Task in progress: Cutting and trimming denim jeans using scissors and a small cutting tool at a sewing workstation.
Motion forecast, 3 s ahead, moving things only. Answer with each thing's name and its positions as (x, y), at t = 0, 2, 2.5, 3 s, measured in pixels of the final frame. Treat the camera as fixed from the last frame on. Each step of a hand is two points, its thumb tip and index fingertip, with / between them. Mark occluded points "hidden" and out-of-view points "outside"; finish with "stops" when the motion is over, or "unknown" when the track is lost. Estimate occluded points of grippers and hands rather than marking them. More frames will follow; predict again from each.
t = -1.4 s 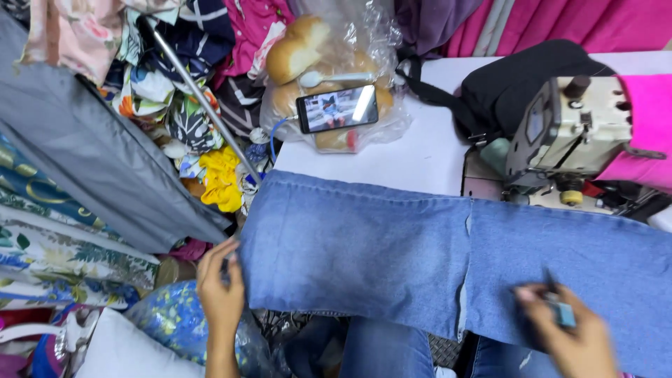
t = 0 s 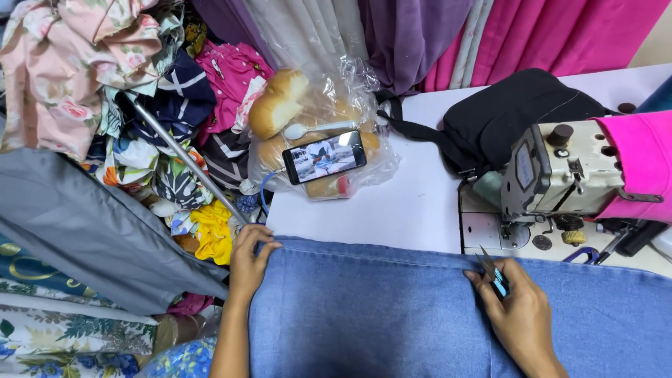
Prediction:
blue denim jeans: (478, 320) (475, 318) (480, 316) (465, 315)
teal-handled thread snips: (495, 275) outside outside outside
left hand: (276, 241)/(273, 245) (495, 312)/(481, 251) outside/(501, 348) outside/(449, 329)
right hand: (472, 281)/(490, 284) outside unknown

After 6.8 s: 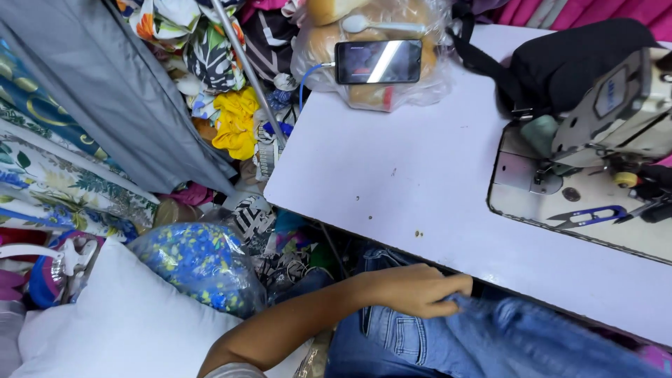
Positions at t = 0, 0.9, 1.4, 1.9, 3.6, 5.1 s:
blue denim jeans: (514, 338) (473, 179) (496, 238) (507, 242) (484, 254) (521, 260)
teal-handled thread snips: hidden hidden (536, 343) outside hidden (515, 375)
left hand: (455, 309)/(460, 302) (267, 95)/(275, 92) (245, 211)/(286, 178) (488, 234)/(501, 209) (589, 287)/(590, 232) (537, 343)/(534, 337)
right hand: (658, 297)/(651, 294) (406, 152)/(407, 150) (556, 335)/(525, 309) outside outside (525, 371)/outside

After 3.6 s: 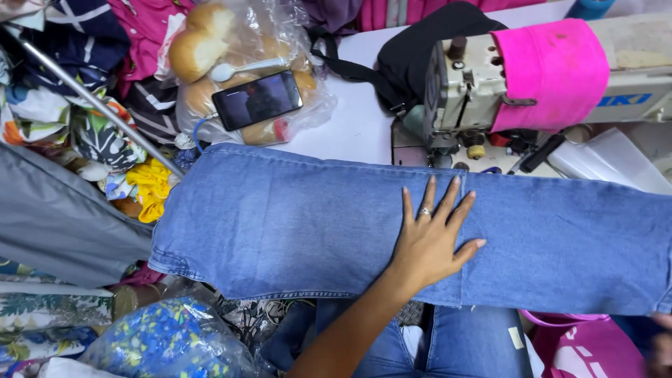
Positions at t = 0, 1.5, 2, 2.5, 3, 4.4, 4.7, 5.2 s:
blue denim jeans: (415, 236) (430, 237) (433, 237) (437, 236) (438, 236) (433, 235) stops
teal-handled thread snips: hidden (464, 343) (464, 343) (466, 344) (465, 345) (468, 351) (468, 356) (470, 365)
left hand: (483, 244)/(471, 194) (461, 310)/(458, 305) (463, 309)/(459, 304) (464, 309)/(457, 306) (464, 307)/(460, 302) (462, 307)/(456, 310) stops
right hand: (670, 329)/(631, 308) (471, 336)/(458, 367) (468, 335)/(460, 367) (470, 335)/(459, 366) (470, 335)/(460, 367) (471, 342)/(464, 375) (475, 350)/outside (480, 359)/outside

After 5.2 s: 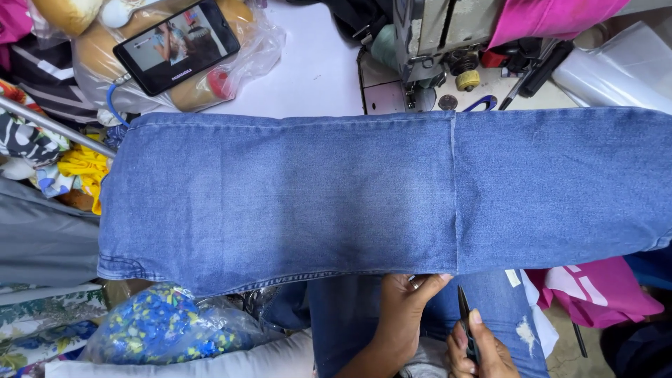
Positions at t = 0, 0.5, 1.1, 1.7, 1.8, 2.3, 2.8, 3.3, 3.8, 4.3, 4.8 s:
teal-handled thread snips: (466, 320) (463, 312) (461, 311) (456, 307) (457, 307) (459, 313) (473, 325) (462, 314) stops
left hand: (451, 272)/(445, 278) (445, 273)/(447, 274) (444, 271)/(446, 274) (442, 273)/(440, 281) (442, 273)/(438, 281) (440, 265)/(429, 269) (441, 264)/(438, 266) (446, 264)/(439, 268) (445, 263)/(441, 260) (446, 267)/(434, 277) (447, 266)/(441, 265)
right hand: (476, 312)/(463, 347) (471, 301)/(457, 335) (470, 299)/(456, 331) (466, 296)/(452, 329) (466, 298)/(453, 331) (468, 302)/(456, 336) (482, 319)/(467, 354) (472, 306)/(455, 338) (471, 302)/(454, 334) stops

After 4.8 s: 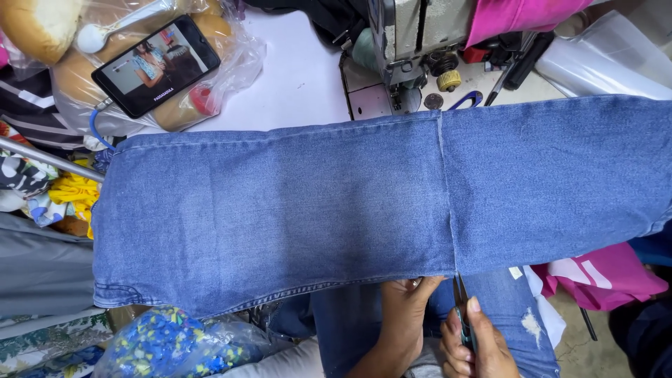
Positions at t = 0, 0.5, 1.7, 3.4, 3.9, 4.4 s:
blue denim jeans: (401, 196) (400, 196) (396, 197) (396, 199) (373, 192) (385, 192)
teal-handled thread snips: (463, 310) (463, 306) (464, 309) (469, 299) (473, 299) (477, 300)
left hand: (445, 266)/(439, 265) (445, 269)/(436, 267) (426, 265)/(449, 282) (443, 273)/(436, 274) (430, 272)/(427, 260) (434, 260)/(430, 266)
right hand: (472, 298)/(456, 332) (473, 294)/(456, 327) (472, 299)/(457, 334) (479, 284)/(466, 316) unknown

